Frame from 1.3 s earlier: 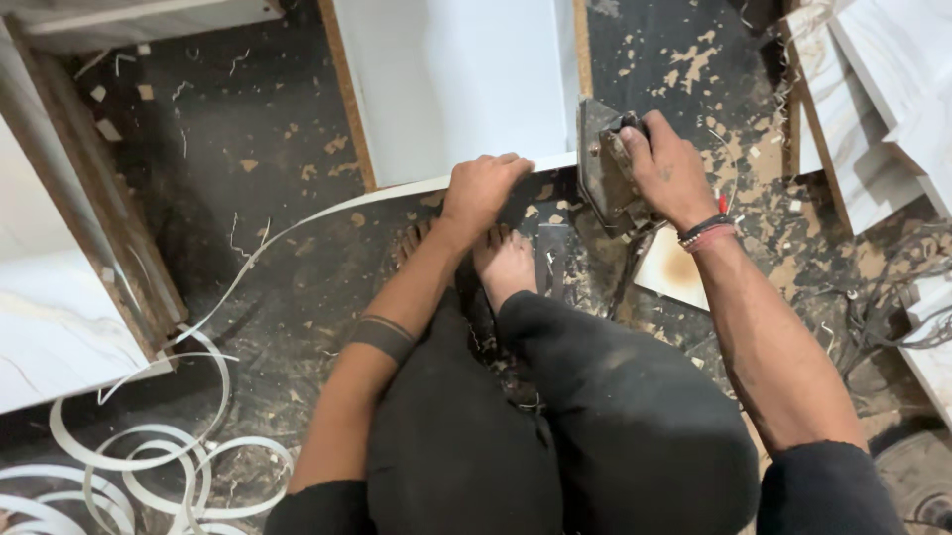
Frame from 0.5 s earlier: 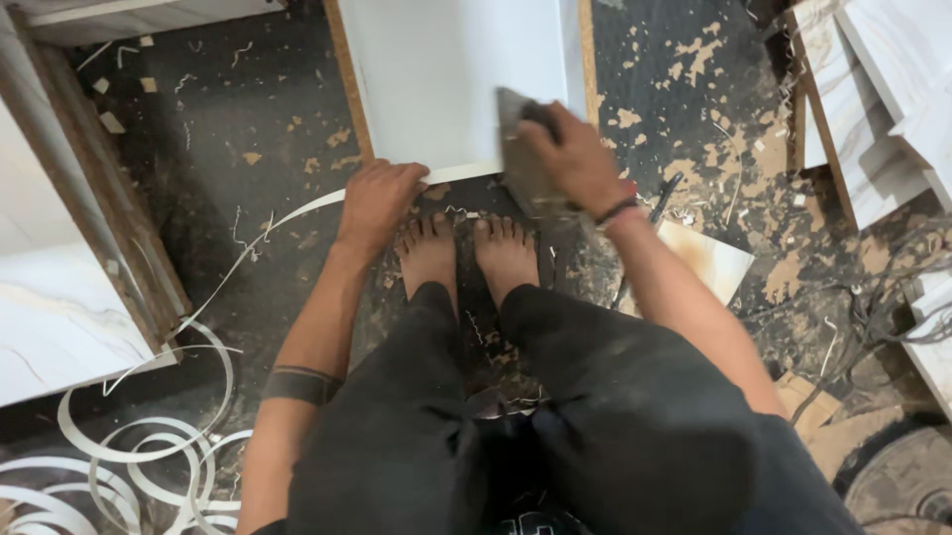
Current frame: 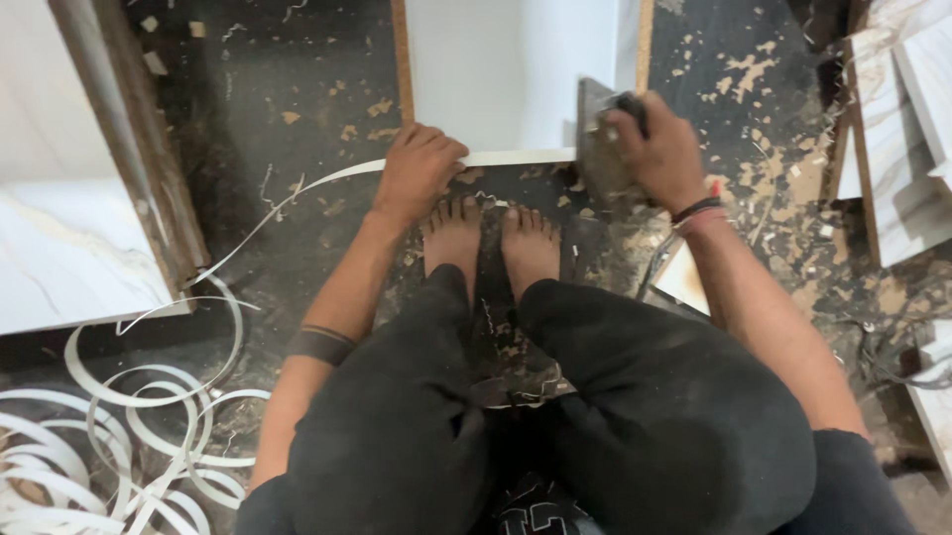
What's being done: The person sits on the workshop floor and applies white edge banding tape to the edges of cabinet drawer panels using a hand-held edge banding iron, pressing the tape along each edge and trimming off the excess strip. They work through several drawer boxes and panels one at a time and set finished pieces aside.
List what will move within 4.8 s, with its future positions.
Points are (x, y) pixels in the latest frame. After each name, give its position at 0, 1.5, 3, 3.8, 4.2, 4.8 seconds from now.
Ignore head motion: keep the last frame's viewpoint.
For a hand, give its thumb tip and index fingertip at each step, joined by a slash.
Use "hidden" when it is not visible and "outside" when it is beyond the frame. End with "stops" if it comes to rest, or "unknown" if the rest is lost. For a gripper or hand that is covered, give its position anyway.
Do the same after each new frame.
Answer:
old metal iron with black handle: (607, 149) (485, 155) (416, 160) (418, 159) (413, 158) (425, 158)
white drawer box: (521, 74) (521, 50) stops
white edge banding strip: (345, 172) (287, 183) (299, 218) (286, 215) (281, 253) (242, 302)
left hand: (460, 167)/(462, 157) (420, 170)/(419, 153) (400, 150)/(402, 143) (402, 154)/(399, 152) (343, 189)/(337, 173) (389, 156)/(392, 130)
right hand: (616, 114)/(632, 111) (488, 137)/(508, 125) (427, 135)/(454, 129) (421, 134)/(447, 122) stops

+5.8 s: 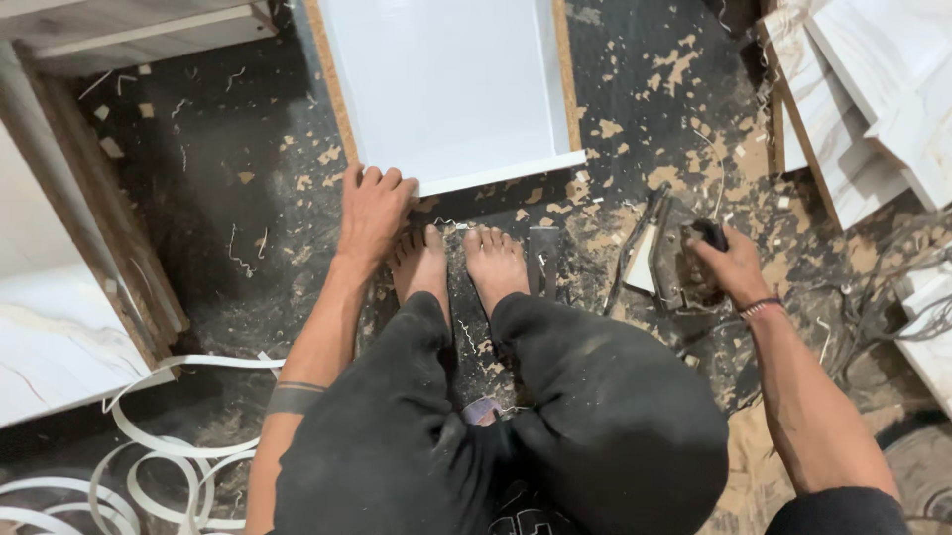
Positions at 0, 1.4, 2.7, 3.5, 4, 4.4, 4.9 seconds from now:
old metal iron with black handle: (687, 256) (711, 267) stops
left hand: (411, 200)/(412, 188) (444, 161)/(441, 144) (408, 162)/(400, 140) (365, 148)/(333, 124) (373, 182)/(349, 159) (384, 183)/(353, 159) (382, 179)/(351, 154)
right hand: (687, 243)/(691, 243) (485, 159)/(512, 165) (506, 148)/(509, 129) (597, 120)/(583, 130) (595, 155)/(592, 157) (590, 151)/(597, 155) (591, 144)/(587, 150)

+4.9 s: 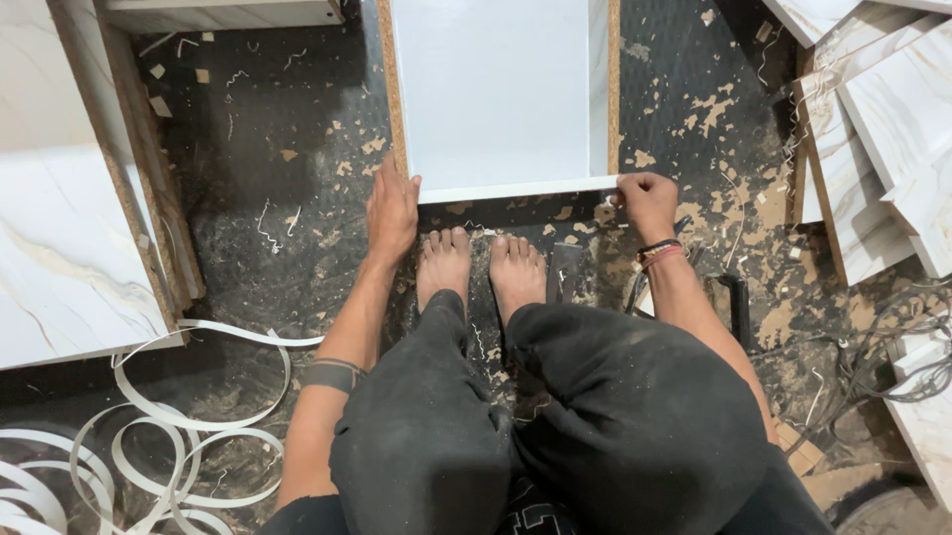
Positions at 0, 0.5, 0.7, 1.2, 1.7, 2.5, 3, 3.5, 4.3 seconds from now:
white drawer box: (503, 89) (503, 91) (512, 88) (527, 87) (526, 81) (505, 84) stops
white edge banding strip: (250, 336) (250, 336) (250, 336) (274, 103) (331, 151) (465, 215) (412, 178) (402, 182) (401, 180)
left hand: (416, 177)/(389, 150) (408, 195)/(398, 215) (401, 175)/(405, 200) (345, 173)/(324, 144) (311, 184)/(302, 178) (404, 231)/(421, 195) unknown
right hand: (621, 173)/(616, 178) (617, 144)/(635, 133) (598, 158)/(618, 157) (564, 210)/(571, 176) (547, 194)/(554, 176) (538, 225)/(522, 235) (534, 209)/(531, 201) (521, 213)/(515, 201) (572, 197)/(574, 177)

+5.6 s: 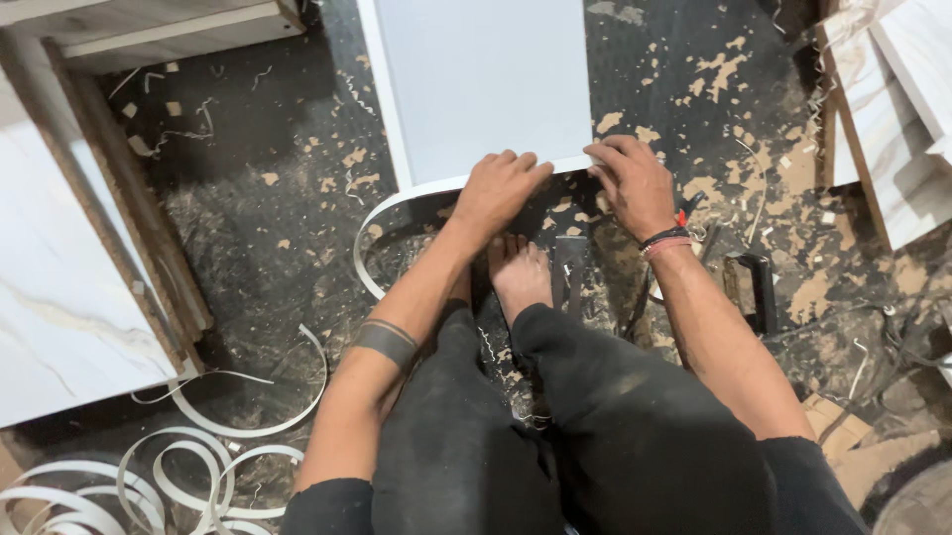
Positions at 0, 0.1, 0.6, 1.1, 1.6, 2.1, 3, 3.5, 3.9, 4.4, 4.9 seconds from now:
old metal iron with black handle: (750, 294) (750, 294) (745, 297) (652, 216) (578, 160) (511, 172) (442, 186) (426, 192) stops
white edge banding strip: (424, 189) (436, 187) (435, 187) (430, 187) (406, 194) (346, 225) (380, 290) (384, 277) (323, 223) (309, 233) (311, 213)
left hand: (533, 186)/(545, 169) (532, 185)/(543, 172) (522, 182)/(541, 170) (529, 179)/(537, 175) (506, 181)/(506, 177) (437, 189)/(437, 184) (412, 193)/(403, 175) (415, 179)/(408, 177) (412, 189)/(410, 189) (400, 198)/(402, 209) (400, 191)/(403, 191)
right hand: (593, 169)/(594, 145) (610, 167)/(621, 136) (757, 271)/(765, 275) (695, 184)/(693, 192) (593, 122)/(615, 128) (511, 141)/(533, 134) (448, 148)/(475, 140) (434, 148)/(465, 142) (434, 147)/(462, 143) stops

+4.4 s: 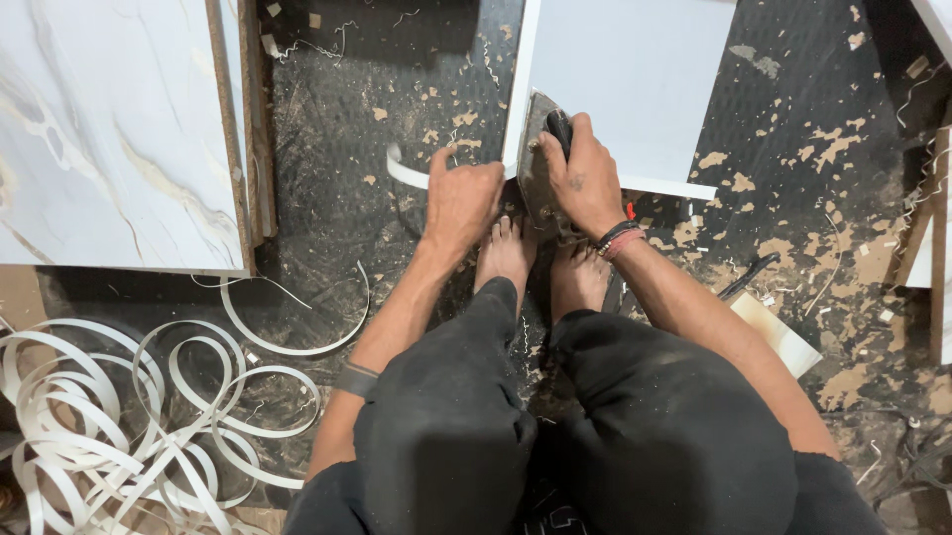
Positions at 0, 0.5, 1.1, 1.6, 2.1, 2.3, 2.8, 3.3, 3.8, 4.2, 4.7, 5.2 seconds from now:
old metal iron with black handle: (546, 166) (541, 164) (542, 163) (540, 161) (551, 164) (607, 175) (754, 219) (769, 341) (794, 352) stops
white drawer box: (622, 89) (622, 89) (622, 89) (622, 89) (622, 89) (623, 83) (624, 79) (620, 83) (610, 102) (607, 108) (605, 112) (610, 104)
white edge banding strip: (408, 175) (416, 157) (402, 158) (379, 218) stops
left hand: (493, 172)/(490, 183) (494, 165)/(496, 167) (483, 186)/(494, 183) (467, 230)/(462, 208) (486, 198)/(491, 171) (509, 184)/(517, 157) (518, 176)/(525, 160) (549, 181)/(556, 154) (563, 148)/(562, 135) (583, 159)/(572, 130) (570, 186)/(597, 153) (530, 175)/(534, 150)
right hand: (545, 134)/(571, 137) (542, 133)/(566, 134) (541, 130)/(568, 134) (541, 130)/(567, 132) (550, 134)/(577, 135) (602, 140)/(627, 141) (756, 209)/(765, 207) (767, 309)/(796, 312) (572, 148)/(590, 165) (680, 145)/(675, 175) (681, 145)/(683, 165) (543, 142)/(561, 164)

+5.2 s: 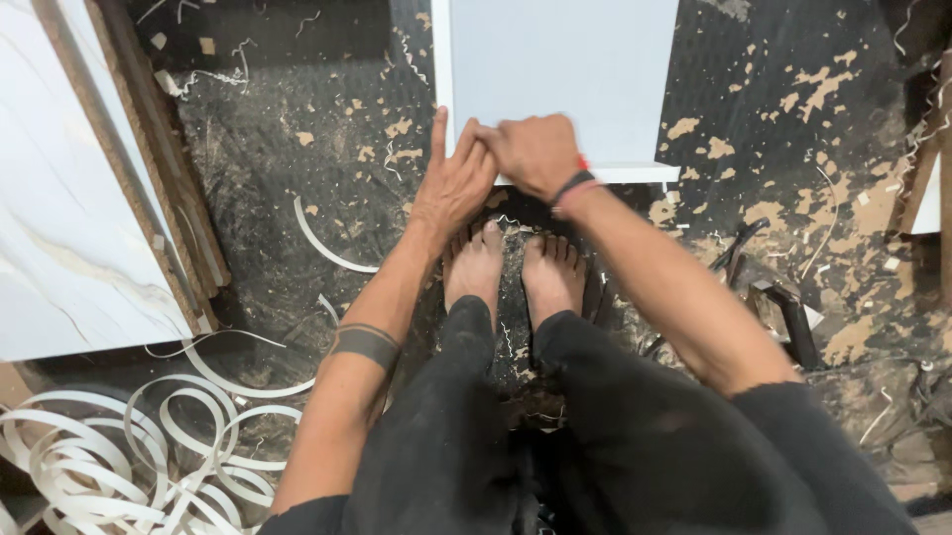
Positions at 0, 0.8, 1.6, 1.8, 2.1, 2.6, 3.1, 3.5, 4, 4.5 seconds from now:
white drawer box: (553, 82) (549, 70) (550, 67) (551, 70) (552, 70) (550, 66) (548, 71) (549, 73) (547, 73) (545, 63)
flat dark metal scraper blade: (612, 277) (612, 277) (612, 277) (612, 277) (612, 277) (612, 277) (612, 277) (612, 277) (598, 261) (631, 251)
left hand: (485, 166)/(485, 138) (493, 177)/(493, 142) (487, 159)/(493, 146) (486, 158)/(493, 147) (485, 157)/(492, 148) (483, 159)/(492, 147) (484, 162)/(491, 149) (491, 169)/(491, 152) (494, 185)/(487, 152) (526, 189)/(554, 145)
right hand: (492, 129)/(518, 148) (726, 102)/(688, 122) (684, 162)/(692, 169) (677, 164)/(686, 173) (681, 158)/(679, 166) (685, 156)/(679, 151) (673, 167)/(667, 155) (692, 166)/(684, 160) (590, 255)/(609, 248) (637, 219)/(636, 209)

